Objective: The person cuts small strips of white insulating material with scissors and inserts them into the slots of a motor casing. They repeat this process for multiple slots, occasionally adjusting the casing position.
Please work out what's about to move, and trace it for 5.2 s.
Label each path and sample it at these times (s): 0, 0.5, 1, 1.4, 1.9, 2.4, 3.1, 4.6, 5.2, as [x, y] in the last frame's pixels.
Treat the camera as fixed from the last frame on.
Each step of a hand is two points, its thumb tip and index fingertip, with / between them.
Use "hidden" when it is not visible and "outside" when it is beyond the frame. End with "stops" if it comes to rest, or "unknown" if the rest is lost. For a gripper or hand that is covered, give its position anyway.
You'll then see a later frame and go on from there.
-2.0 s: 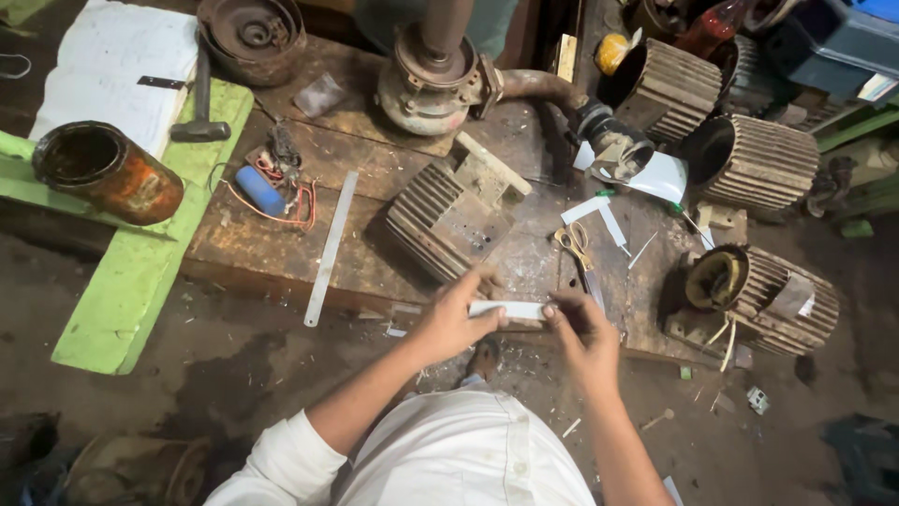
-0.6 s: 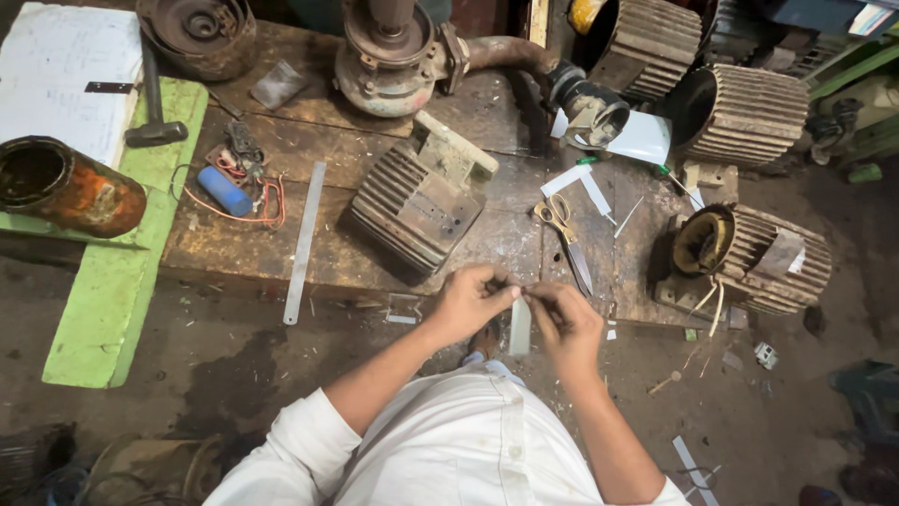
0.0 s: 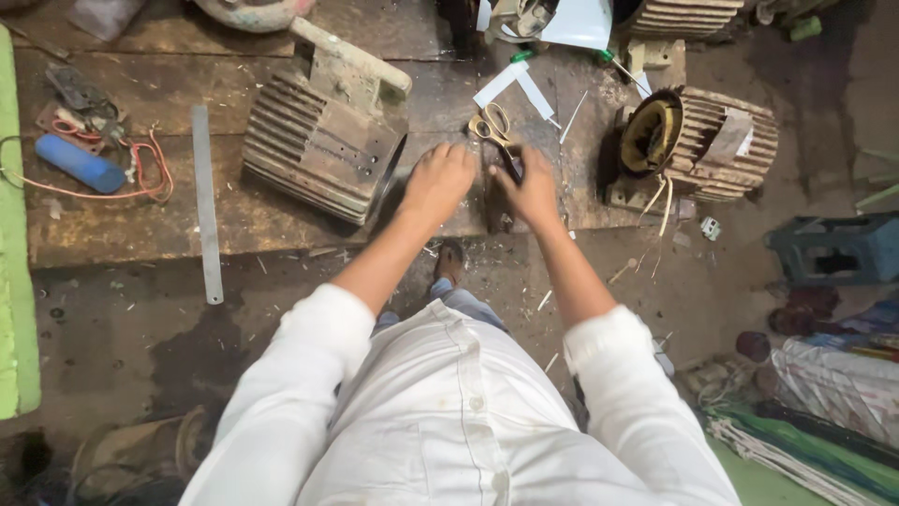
ribbed metal motor casing: [326, 138] [326, 138] [326, 138] [326, 138] [326, 138] [326, 138] [326, 138] [326, 138] [349, 144]
gold-handled scissors: [501, 143] [472, 173] [476, 178] [484, 157] [530, 175] [511, 169] [478, 173] [515, 149] [515, 149]
white insulation strip: [444, 210] [425, 168] [427, 171] [425, 167] [489, 167] [423, 151] [428, 171] [443, 196] [400, 206]
left hand: [459, 173]/[460, 166] [444, 211]/[449, 181] [443, 213]/[450, 187] [448, 197]/[458, 185] [472, 183]/[453, 169] [466, 170]/[464, 158] [447, 212]/[457, 184] [378, 169]/[362, 164] [331, 120]/[306, 93]
right hand: [493, 166]/[508, 149] [469, 177]/[478, 155] [467, 181]/[466, 172] [470, 161]/[476, 152] [487, 171]/[490, 165] [494, 163]/[500, 162] [467, 173]/[474, 158] [434, 206]/[448, 192] [354, 200]/[357, 194]

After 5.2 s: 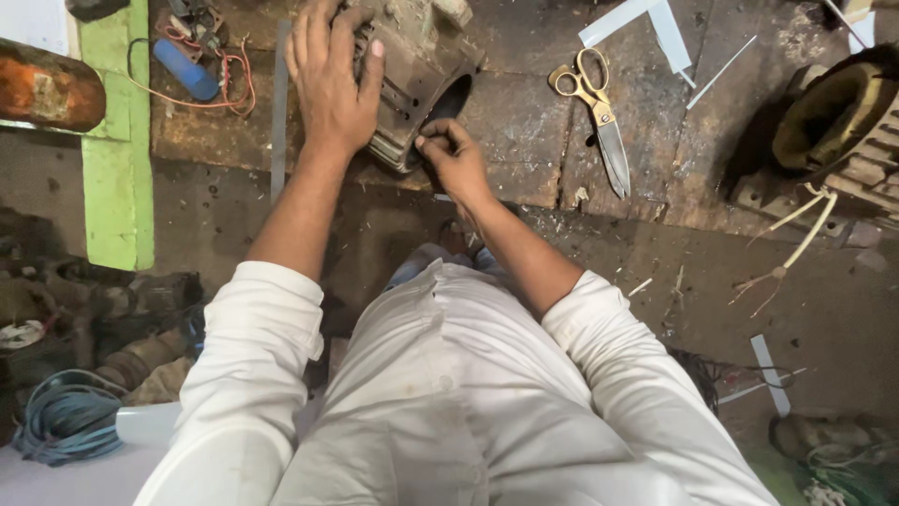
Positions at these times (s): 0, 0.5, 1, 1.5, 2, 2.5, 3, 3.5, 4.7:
ribbed metal motor casing: [400, 77] [405, 80] [407, 77] [395, 74] [387, 78] [385, 76] [389, 67] [374, 58] [374, 58]
white insulation strip: [456, 157] [430, 158] [426, 150] [422, 143] hidden hidden hidden hidden hidden
white insulation strip: [670, 37] [670, 37] [670, 37] [670, 37] [670, 37] [670, 37] outside [515, 129] [451, 207]
left hand: [378, 46]/[359, 11] [378, 48]/[355, 10] [378, 52]/[358, 15] [349, 39]/[308, 2] [290, 39]/[313, 53] [290, 40]/[302, 56] [289, 35]/[283, 22] [486, 138]/[477, 109] [445, 185]/[447, 169]
right hand: [416, 140]/[421, 134] [415, 135]/[417, 134] [422, 150]/[428, 139] [422, 152]/[436, 146] [417, 141]/[434, 125] [533, 79]/[553, 76] outside [503, 182]/[537, 130] [463, 200]/[460, 185]

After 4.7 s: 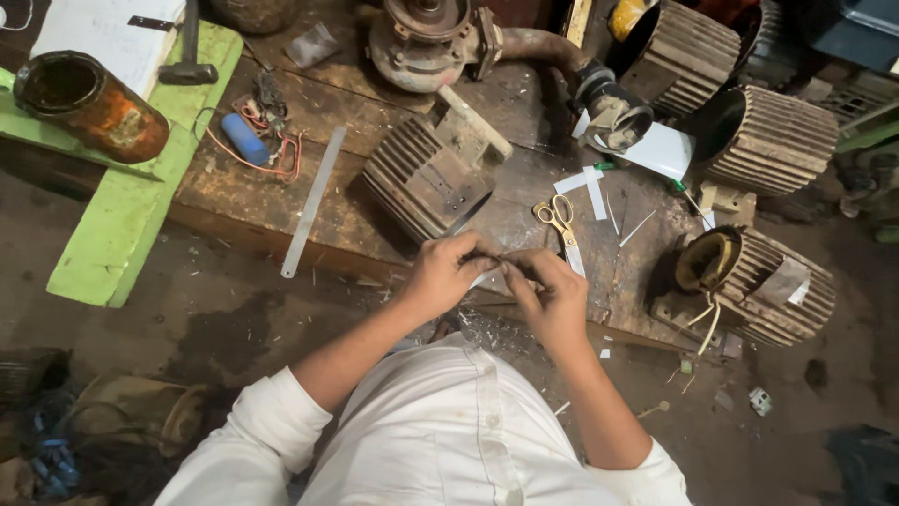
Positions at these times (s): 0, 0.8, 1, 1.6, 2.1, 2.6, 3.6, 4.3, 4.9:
gold-handled scissors: [566, 233] [566, 233] [566, 233] [566, 233] [566, 233] [566, 233] [566, 230] [542, 244] [541, 227]
white insulation strip: [490, 278] [470, 297] [473, 291] [452, 269] [485, 269] [500, 259] hidden [493, 228] [488, 227]
left hand: [489, 262]/[493, 251] [479, 271]/[477, 258] [474, 266]/[479, 263] [459, 279]/[459, 247] [477, 269]/[484, 257] [488, 257]/[489, 246] [544, 241]/[544, 231] [503, 262]/[513, 240] [514, 255]/[517, 246]
right hand: [508, 272]/[509, 260] [499, 275]/[505, 267] [492, 275]/[492, 268] [477, 280]/[484, 266] [494, 282]/[499, 272] [505, 267]/[509, 263] [546, 253]/[556, 252] [531, 238]/[532, 226] [530, 225]/[536, 212]

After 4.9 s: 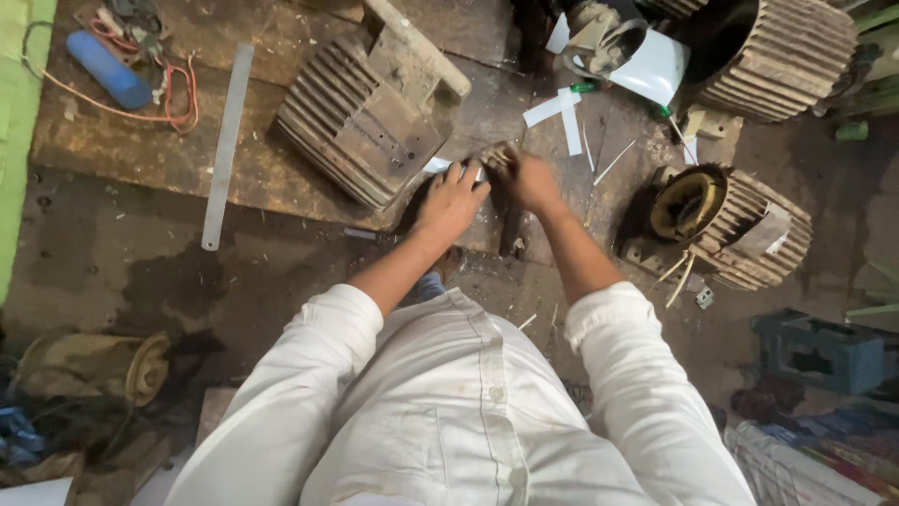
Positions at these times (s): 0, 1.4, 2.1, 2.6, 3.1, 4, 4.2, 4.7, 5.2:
ribbed metal motor casing: [365, 112] [365, 112] [365, 112] [365, 112] [343, 117] [308, 123] [306, 117] [299, 122] [306, 118]
gold-handled scissors: [506, 162] [497, 186] [539, 151] [530, 162] stops
white insulation strip: [445, 167] [450, 171] [492, 170] [535, 168] [433, 216] [398, 189] [380, 170] [366, 159] [367, 159]
left hand: [476, 198]/[479, 187] [462, 207]/[476, 185] [507, 160]/[517, 145] [532, 168]/[537, 152] unknown
right hand: [493, 161]/[500, 144] [494, 188]/[497, 174] [540, 167]/[563, 132] [530, 191]/[555, 171] [439, 226]/[442, 217] [390, 197]/[404, 175] [371, 176]/[383, 152] [363, 155]/[366, 143] [362, 160]/[366, 146]

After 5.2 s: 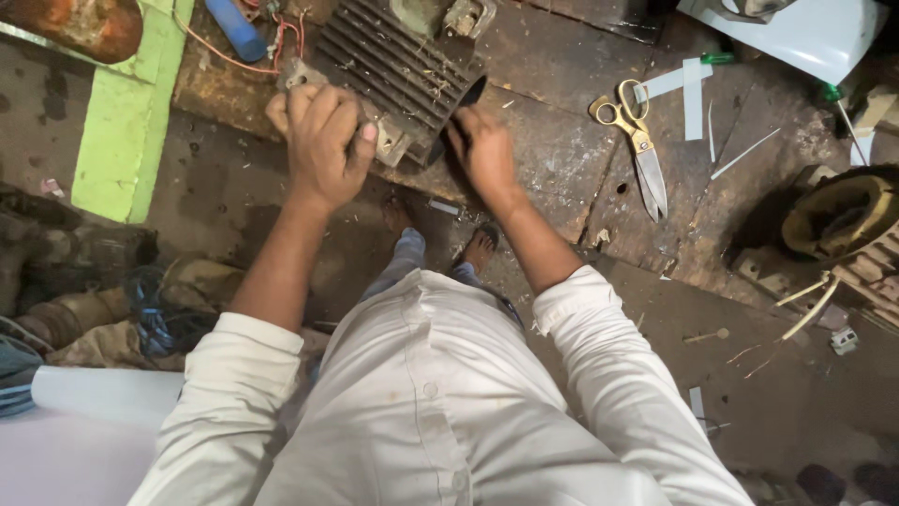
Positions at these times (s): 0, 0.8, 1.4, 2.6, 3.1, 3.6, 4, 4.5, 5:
ribbed metal motor casing: [398, 77] [397, 75] [399, 71] [487, 50] [485, 59] [475, 56] [456, 57] [453, 74] [429, 64]
left hand: [377, 126]/[358, 119] [379, 129]/[361, 123] [369, 149]/[350, 111] [402, 124]/[396, 81] [389, 115]/[393, 87] [386, 82]/[385, 68] [377, 71]/[370, 54] [381, 89]/[370, 67] [345, 105]/[359, 84]
right hand: [448, 125]/[454, 111] [458, 137]/[465, 124] [452, 124]/[463, 102] [525, 73]/[503, 75] [524, 89]/[506, 87] [504, 90]/[482, 86] [477, 87]/[465, 86] [473, 121]/[469, 117] [480, 123]/[460, 119]

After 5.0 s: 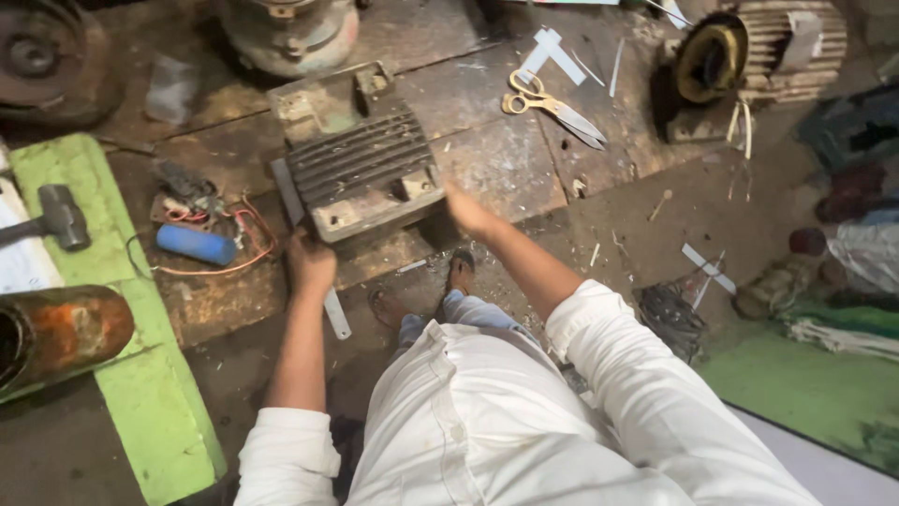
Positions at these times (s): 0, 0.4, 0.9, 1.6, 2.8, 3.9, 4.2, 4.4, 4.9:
white insulation strip: [562, 58] [562, 58] [562, 58] [545, 33] [588, 166] [560, 210] [556, 212] [537, 195] [537, 206]
left hand: [322, 233]/[321, 210] [261, 192]/[248, 178] [390, 193]/[376, 197] [430, 246]/[403, 240] [592, 178]/[578, 171] [555, 186]/[535, 179] [558, 202]/[547, 194] [552, 220]/[540, 191] [533, 220]/[529, 198]
right hand: [436, 168]/[413, 179] [415, 219]/[406, 196] [533, 92]/[530, 76] [541, 44]/[552, 15] [603, 166]/[601, 155] [568, 179]/[569, 168] [565, 197]/[564, 188] [551, 198]/[552, 189] [563, 197]/[558, 185]

